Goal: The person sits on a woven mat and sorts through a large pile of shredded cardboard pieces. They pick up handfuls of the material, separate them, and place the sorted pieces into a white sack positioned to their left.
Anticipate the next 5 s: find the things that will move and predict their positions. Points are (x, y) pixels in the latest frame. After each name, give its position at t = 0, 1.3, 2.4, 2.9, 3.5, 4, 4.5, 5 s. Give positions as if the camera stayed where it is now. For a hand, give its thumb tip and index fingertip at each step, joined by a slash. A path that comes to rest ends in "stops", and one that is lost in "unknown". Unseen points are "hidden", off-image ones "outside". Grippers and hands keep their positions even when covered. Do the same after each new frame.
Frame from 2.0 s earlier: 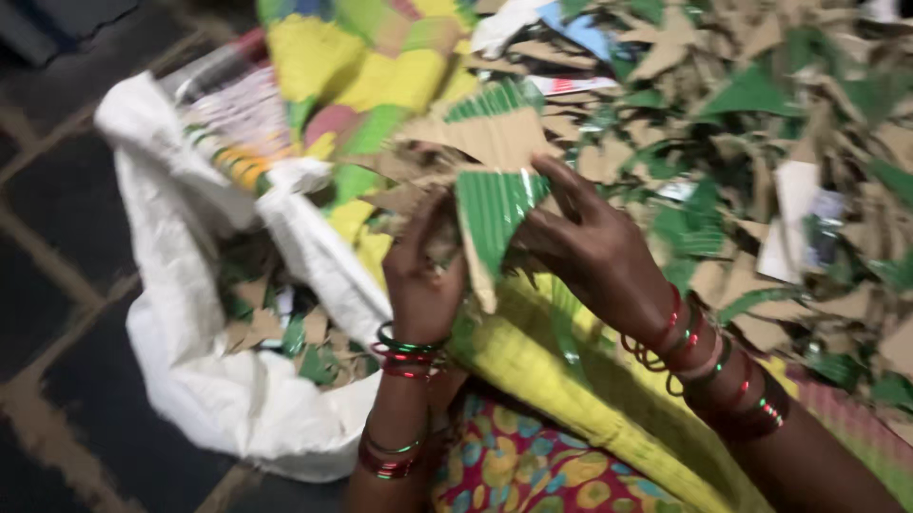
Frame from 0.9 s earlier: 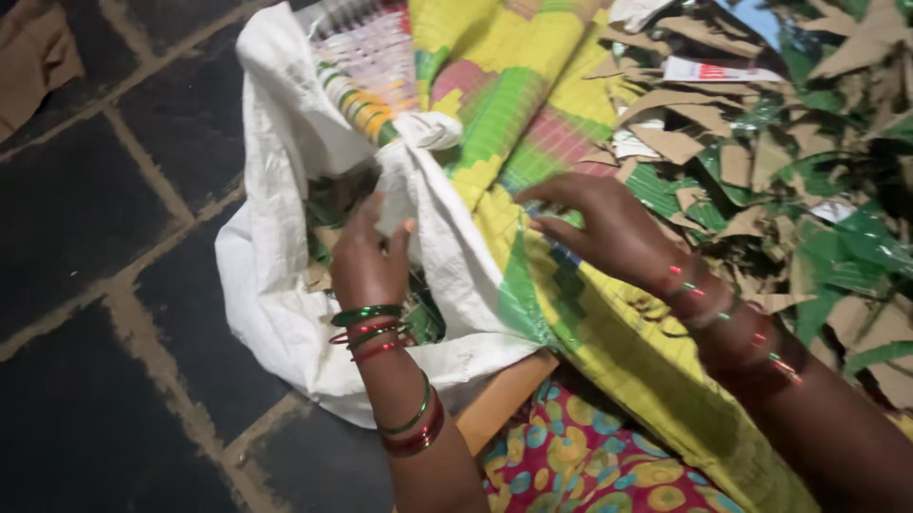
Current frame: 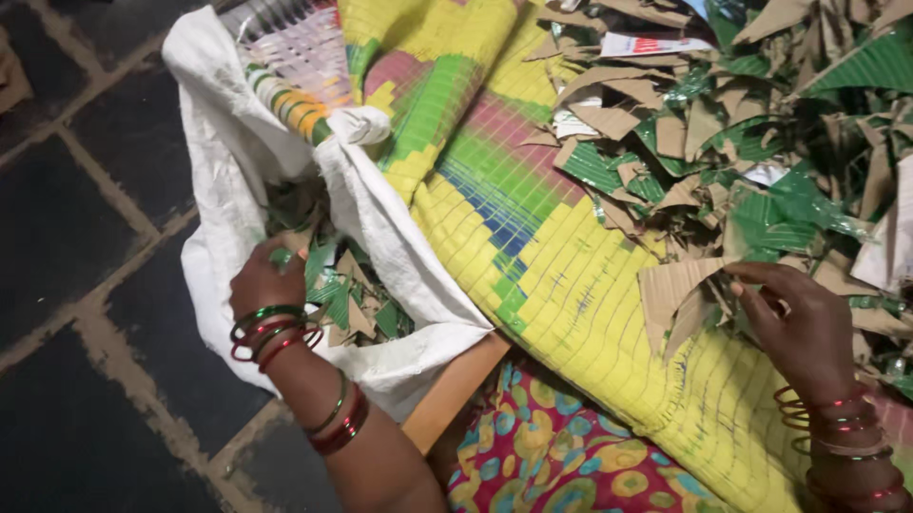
handful of green and brown cardboard scraps: hidden hidden (673, 298) (723, 328) (714, 323) stops
left hand: (297, 255)/(279, 240) (467, 197)/(464, 161) (638, 316)/(662, 295) (661, 311)/(653, 224) (711, 359)/(707, 264) (668, 328)/(644, 228) (656, 346)/(686, 254) (669, 344)/(707, 271)
right hand: (734, 289)/(735, 265) (733, 295)/(757, 256) (680, 308)/(695, 262) (887, 320)/(897, 290) (724, 352)/(747, 307) (815, 331)/(846, 298) (723, 339)/(747, 286) (709, 347)/(731, 288)

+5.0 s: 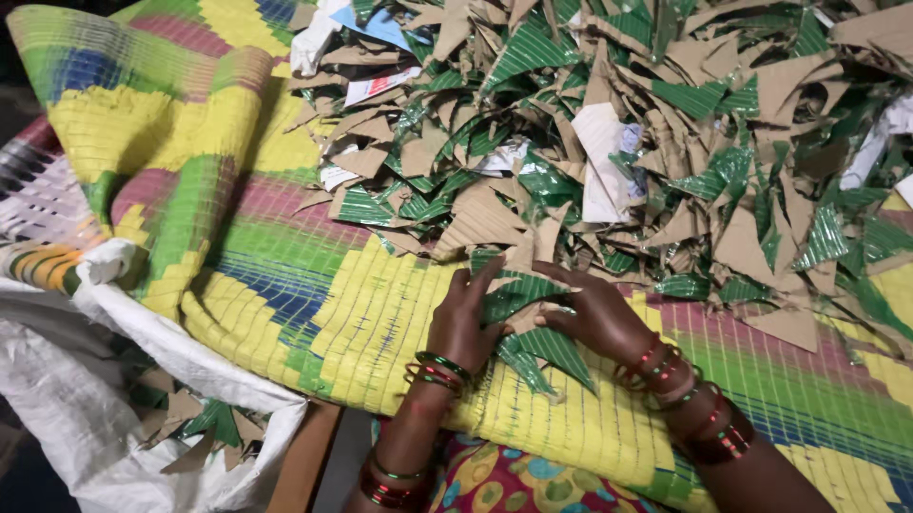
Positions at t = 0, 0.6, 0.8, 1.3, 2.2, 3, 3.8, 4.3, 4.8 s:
handful of green and brown cardboard scraps: (525, 296) (489, 244) (392, 234) outside hidden hidden hidden hidden hidden
handful of green and brown cardboard scraps: hidden hidden hidden hidden hidden hidden hidden (585, 184) (578, 235)
left hand: (507, 330)/(502, 257) (462, 288)/(446, 221) (381, 295)/(340, 225) (8, 437)/outside (145, 376)/(82, 342) (512, 229)/(473, 173) (557, 232)/(551, 212) (545, 215)/(526, 172) (521, 204)/(502, 168)
right hand: (536, 319)/(532, 261) (514, 282)/(506, 220) (428, 290)/(402, 221) (57, 399)/outside (348, 273)/(327, 243) (564, 267)/(573, 216) (643, 207)/(711, 156) (613, 231)/(594, 195) (604, 239)/(635, 195)

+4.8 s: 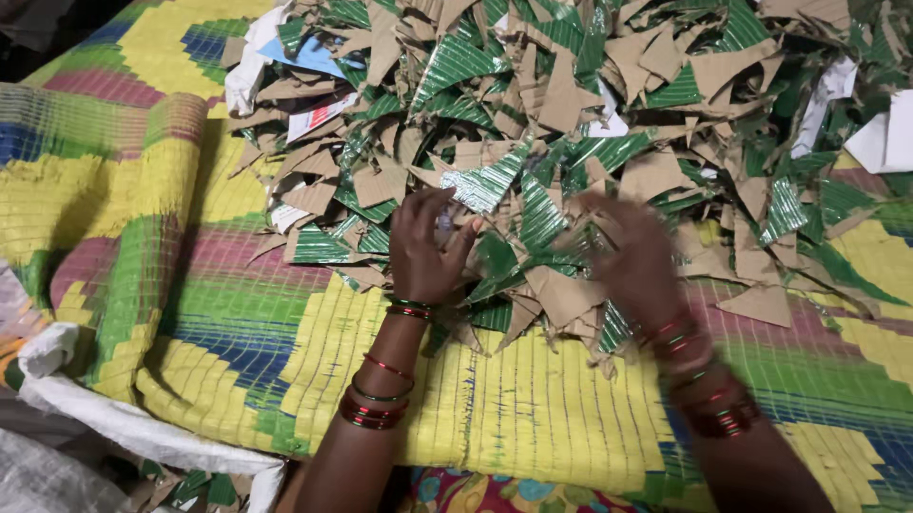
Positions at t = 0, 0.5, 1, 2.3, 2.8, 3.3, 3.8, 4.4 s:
white woven sack: (100, 449) (100, 449) (100, 449) (100, 449) (100, 449) (100, 449) (100, 449) (97, 485)
handful of green and brown cardboard scraps: (535, 249) (558, 266) (543, 250) (525, 226) (265, 209) outside (107, 479) hidden
left hand: (474, 225)/(450, 191) (523, 308)/(526, 231) (505, 299)/(523, 219) (499, 248)/(501, 206) (285, 261)/(213, 193) outside (129, 495)/(107, 482) outside
right hand: (560, 251)/(585, 204) (607, 300)/(635, 217) (555, 316)/(576, 232) (521, 238)/(538, 218) (263, 225)/(274, 177) outside (43, 474)/(0, 435) (125, 466)/(106, 458)

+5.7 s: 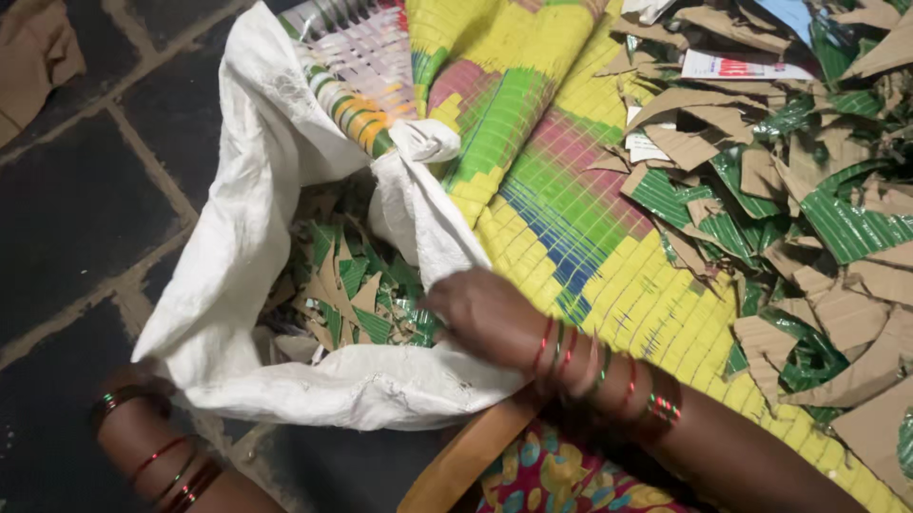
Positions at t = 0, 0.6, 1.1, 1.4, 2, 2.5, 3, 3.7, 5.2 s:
white woven sack: (335, 264) (356, 263) (334, 273) (350, 260) (371, 262) (356, 237) stops
left hand: (159, 370)/(152, 372) (237, 382)/(238, 389) (198, 401)/(198, 405) (233, 400)/(234, 406) (309, 277)/(294, 238) (665, 302)/(694, 237) (867, 268)/(854, 193) (890, 283)/(875, 266) (824, 332)/outside
right hand: (442, 336)/(418, 310) (456, 401)/(440, 372) (470, 436)/(450, 431) (472, 452)/(459, 438) (487, 452)/(467, 431) (784, 372)/(783, 328) outside (889, 361)/outside (909, 350)/outside

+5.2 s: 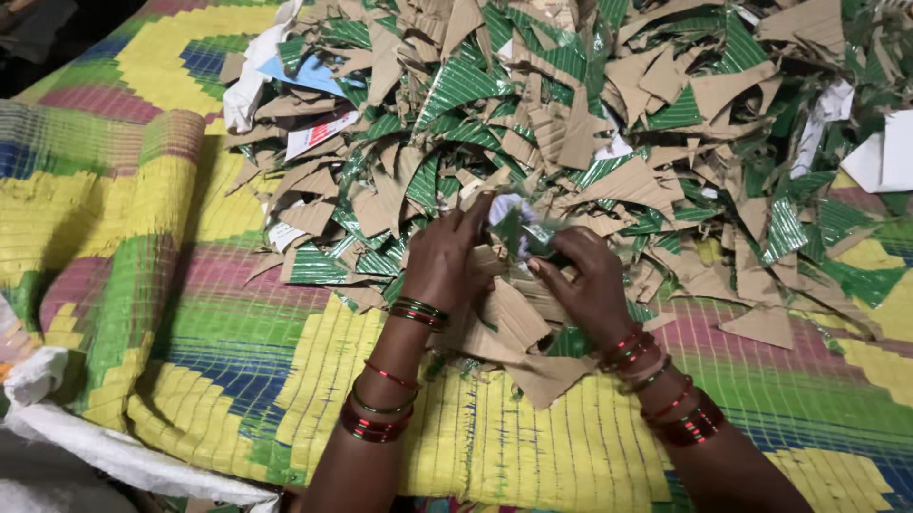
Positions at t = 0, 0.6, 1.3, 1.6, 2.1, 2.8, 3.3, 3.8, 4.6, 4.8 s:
handful of cardboard scraps with white and lilac paper: (511, 235) (520, 223) (528, 236) (531, 233) (528, 225) (530, 224) (536, 233) (540, 239) (438, 211) (293, 264)
left hand: (489, 283)/(487, 198) (490, 275)/(469, 197) (491, 286)/(487, 208) (502, 282)/(497, 210) (506, 286)/(485, 187) (517, 285)/(500, 186) (510, 291)/(506, 187) (520, 269)/(522, 212) (356, 300)/(354, 261) (156, 415)/(109, 371)
right hand: (531, 265)/(547, 235) (524, 269)/(543, 238) (595, 262)/(584, 223) (549, 263)/(577, 194) (537, 276)/(583, 189) (525, 279)/(564, 196) (525, 280)/(567, 195) (531, 272)/(587, 195) (428, 284)/(488, 212) (265, 374)/(271, 292)

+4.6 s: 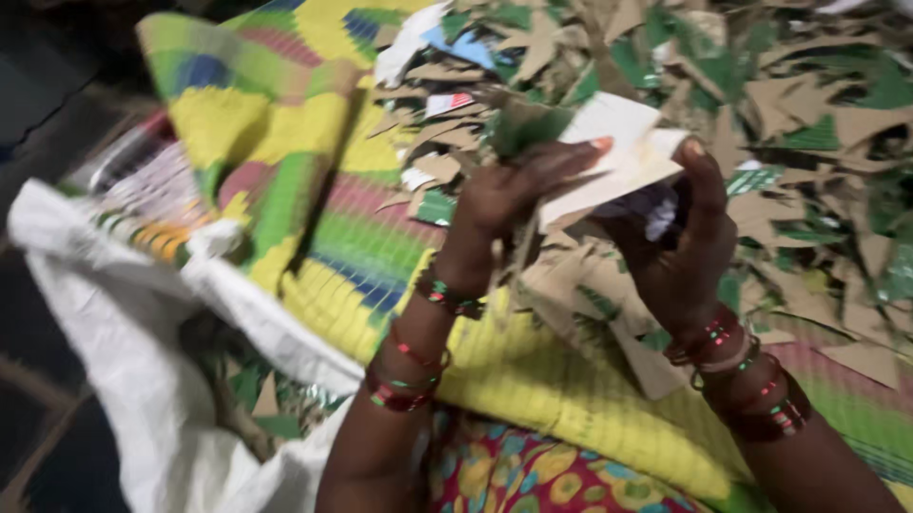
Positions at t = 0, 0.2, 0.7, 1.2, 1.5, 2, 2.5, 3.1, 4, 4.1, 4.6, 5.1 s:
white woven sack: (178, 370) (178, 370) (178, 370) (178, 370) (178, 370) (246, 361) (254, 351) (209, 375) (270, 403) (277, 400) (277, 391) (289, 395)
handful of cardboard scraps with white and lilac paper: (592, 171) (469, 182) (145, 349) (244, 354) (250, 363) stops
left hand: (563, 201)/(594, 157) (413, 239)/(420, 184) (66, 379)/outside (209, 332)/(178, 301) (104, 352)/(67, 350) (142, 395)/(113, 420) (136, 470)/(120, 475) (110, 392)/(48, 399) (173, 333)/(134, 343) (162, 340)/(130, 347) (112, 338)/(69, 304) (112, 340)/(82, 325)
right hand: (593, 218)/(690, 153) (457, 251)/(520, 168) (139, 366)/(95, 281) (234, 296)/(197, 273) (428, 248)/(412, 222) (532, 262)/(521, 238) (521, 254)/(509, 237) (530, 255)/(521, 242) (536, 235)/(530, 222) (540, 231)/(534, 219) (537, 239)/(532, 229) (572, 250)/(565, 242)

